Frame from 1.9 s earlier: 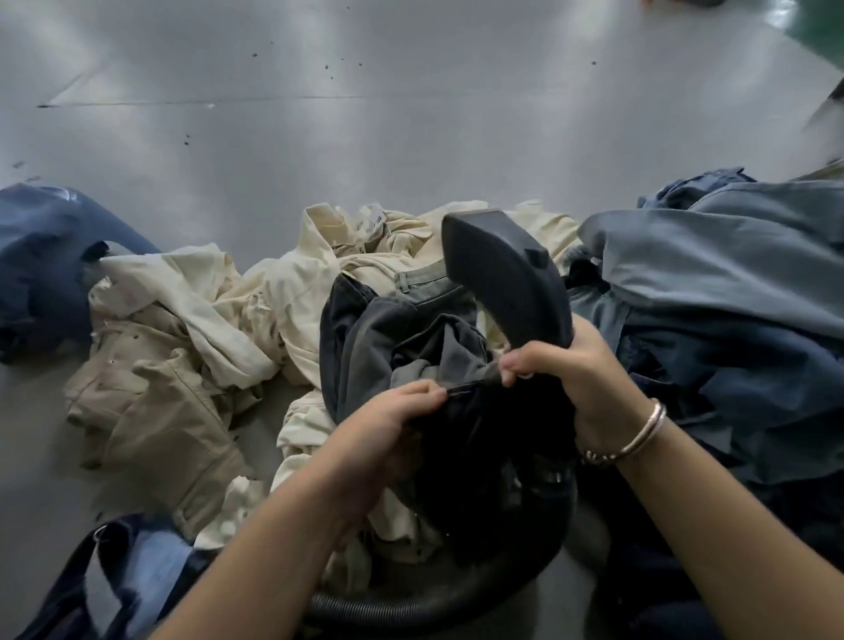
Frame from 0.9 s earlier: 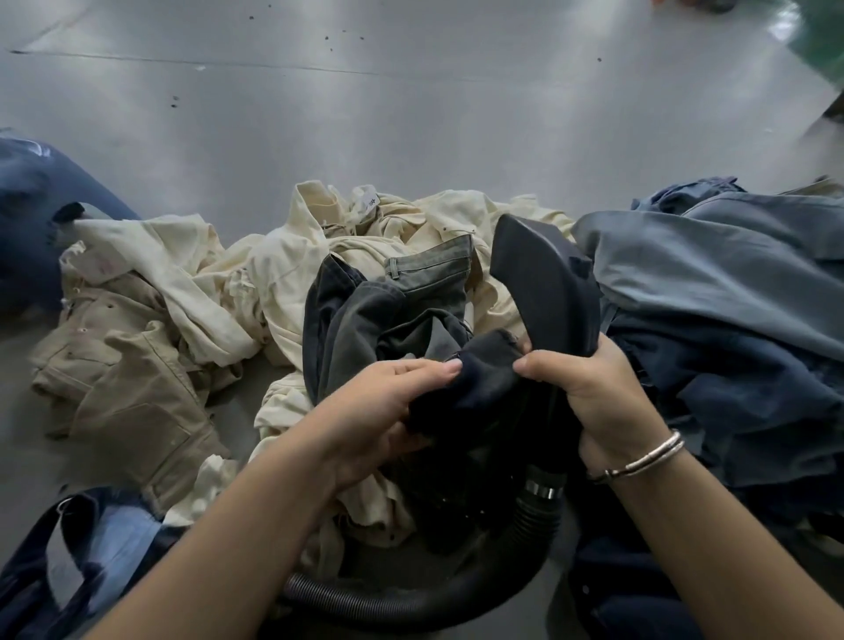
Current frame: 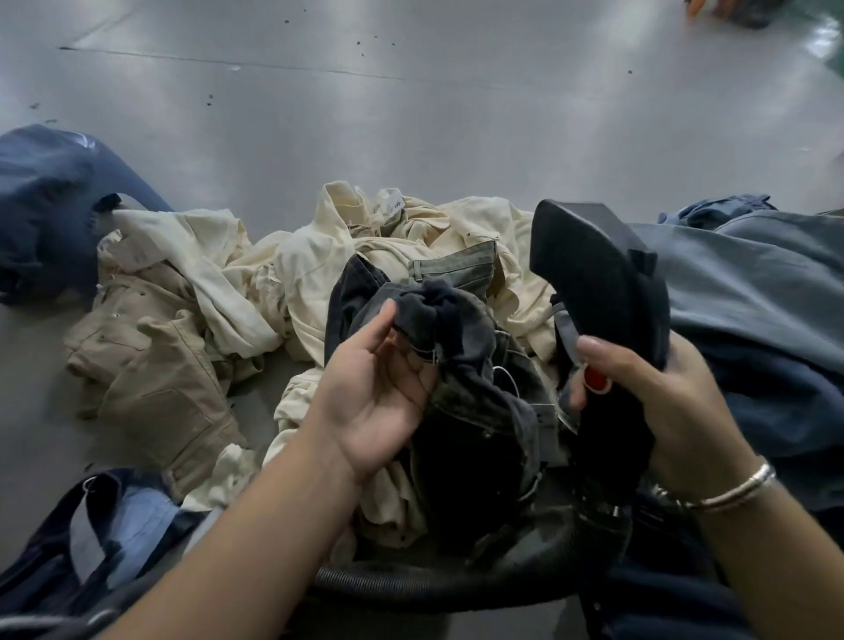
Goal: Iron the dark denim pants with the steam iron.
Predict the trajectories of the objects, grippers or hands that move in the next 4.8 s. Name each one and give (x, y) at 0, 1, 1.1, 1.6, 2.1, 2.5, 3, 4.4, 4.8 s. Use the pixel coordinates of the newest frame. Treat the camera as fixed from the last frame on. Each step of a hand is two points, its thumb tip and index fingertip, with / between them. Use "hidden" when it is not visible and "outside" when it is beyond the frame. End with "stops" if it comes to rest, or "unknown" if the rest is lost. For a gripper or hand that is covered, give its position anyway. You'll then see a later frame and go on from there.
black handheld steam iron with hose: (620, 317) (541, 398) (587, 367) (546, 424) (559, 412) (533, 416) (598, 372) (542, 355) (560, 344)
dark denim pants: (468, 422) (467, 448) (463, 431) (444, 475) (428, 471) (425, 473) (437, 441) (453, 465) (469, 477)
left hand: (404, 302)/(443, 303) (401, 311)/(436, 315) (412, 320)/(450, 324) (426, 344)/(449, 360) (412, 364)/(421, 384) (416, 357)/(421, 376) (390, 393)/(399, 387) (488, 374)/(473, 406) (496, 390)/(514, 425)
right hand: (571, 349)/(588, 367) (509, 454)/(523, 446) (534, 413)/(569, 426) (518, 487)/(524, 477) (540, 475)/(545, 468) (518, 478)/(537, 467) (556, 397)/(573, 406) (499, 406)/(519, 383) (518, 395)/(537, 384)

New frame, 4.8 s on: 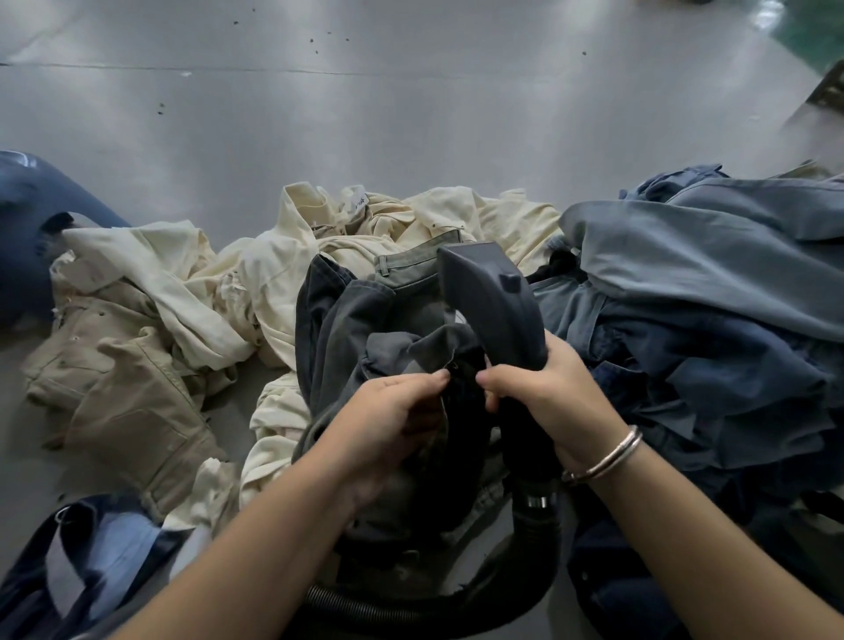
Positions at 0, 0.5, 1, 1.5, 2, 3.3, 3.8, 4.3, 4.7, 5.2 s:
black handheld steam iron with hose: (508, 323) (503, 310) (532, 380) (508, 389) (534, 371) (548, 335) (506, 335) (564, 298) (520, 314) (515, 414)
dark denim pants: (429, 462) (442, 470) (421, 457) (415, 470) (416, 465) (437, 435) (432, 454) (464, 429) (447, 435) (425, 450)
left hand: (451, 375)/(466, 406) (451, 374)/(493, 373) (426, 378)/(419, 364) (411, 393)/(407, 388) (404, 389)/(402, 387) (413, 383)/(421, 335) (431, 390)/(451, 342) (416, 381)/(432, 381) (396, 349)/(430, 345) (355, 329)/(376, 325)
right hand: (473, 377)/(488, 364) (475, 363)/(494, 359) (538, 459)/(527, 431) (516, 463)/(511, 435) (533, 450)/(540, 431) (500, 389)/(517, 374) (460, 384)/(471, 370) (506, 346)/(525, 339) (483, 355)/(496, 347) (515, 496)/(498, 447)

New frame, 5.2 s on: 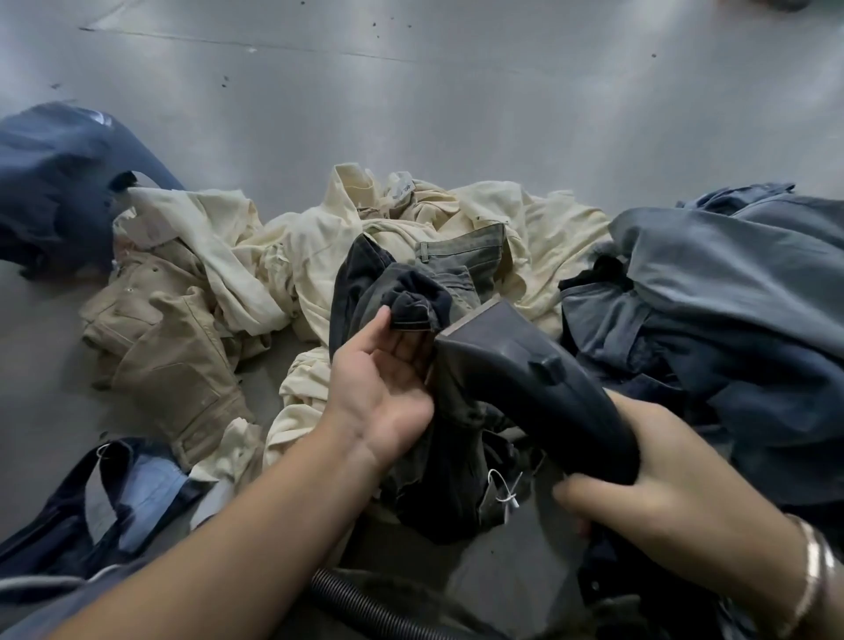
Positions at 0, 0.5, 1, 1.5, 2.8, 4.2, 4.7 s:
black handheld steam iron with hose: (564, 409) (582, 387) (564, 395) (554, 384) (520, 370) (479, 337) (486, 336)
dark denim pants: (459, 435) (468, 433) (470, 437) (476, 437) (475, 443) (400, 399) (426, 411)
left hand: (402, 307)/(424, 305) (420, 322)/(449, 325) (413, 314)/(452, 320) (420, 320)/(461, 328) (416, 330)/(455, 338) (354, 378)/(340, 335) (381, 416)/(384, 417)
right hand: (555, 492)/(542, 440) (574, 473)/(577, 450) (558, 477)/(566, 454) (543, 458)/(548, 436) (509, 435)/(523, 419) (461, 386)/(483, 319) (466, 374)/(490, 327)

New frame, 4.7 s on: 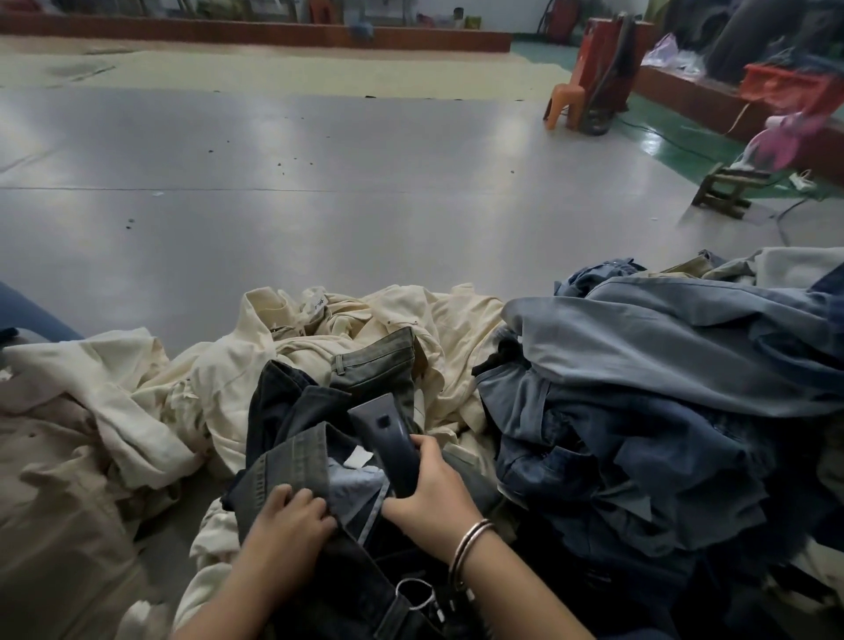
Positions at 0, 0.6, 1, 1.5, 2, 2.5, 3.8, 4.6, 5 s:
black handheld steam iron with hose: (394, 449) (420, 457) (420, 455) (481, 472) (436, 478) (470, 441) (470, 449) (478, 429) (480, 434)
dark denim pants: (350, 541) (338, 570) (296, 576) (345, 569) (335, 568) (339, 479) (370, 504) (336, 484) (321, 483)
left hand: (305, 558)/(309, 558) (237, 559)/(250, 543) (155, 528)/(171, 514) (342, 578)/(355, 541) (258, 511)/(217, 460) (293, 319)/(286, 313) (306, 437)/(285, 396) (307, 357)/(339, 382) (204, 350)/(271, 361)
right hand: (379, 494)/(398, 437) (407, 502)/(417, 454) (406, 505)/(418, 451) (468, 520)/(478, 477) (423, 536)/(428, 471) (450, 490)/(460, 444) (451, 507)/(446, 450) (445, 489)/(454, 428) (448, 501)/(457, 439)

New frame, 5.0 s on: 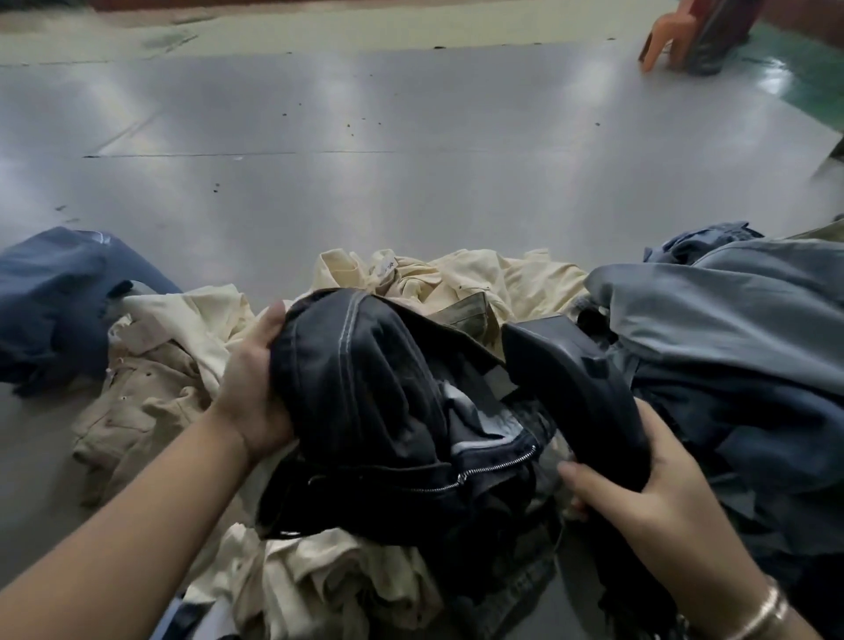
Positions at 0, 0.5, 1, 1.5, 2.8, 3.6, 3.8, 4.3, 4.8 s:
black handheld steam iron with hose: (593, 409) (507, 482) (494, 419) (539, 425) (544, 417) (547, 385) (499, 393) (447, 391) (442, 420)
dark denim pants: (409, 442) (398, 495) (414, 520) (401, 509) (466, 458) (475, 447) (464, 468) (446, 462) (446, 462)
left hand: (301, 303)/(361, 317) (329, 384)/(383, 373) (384, 435)/(423, 444) (316, 468)/(319, 435) (471, 480)/(424, 415) (426, 452)/(419, 437) (434, 468)/(444, 461) (468, 537)/(475, 532) (436, 559)/(444, 541)
right hand: (553, 476)/(565, 411) (480, 547)/(475, 466) (459, 459)/(472, 429) (508, 451)/(517, 428) (524, 478)/(542, 403) (522, 441)/(549, 368) (478, 437)/(510, 373) (434, 403)/(452, 398) (430, 439)/(458, 401)

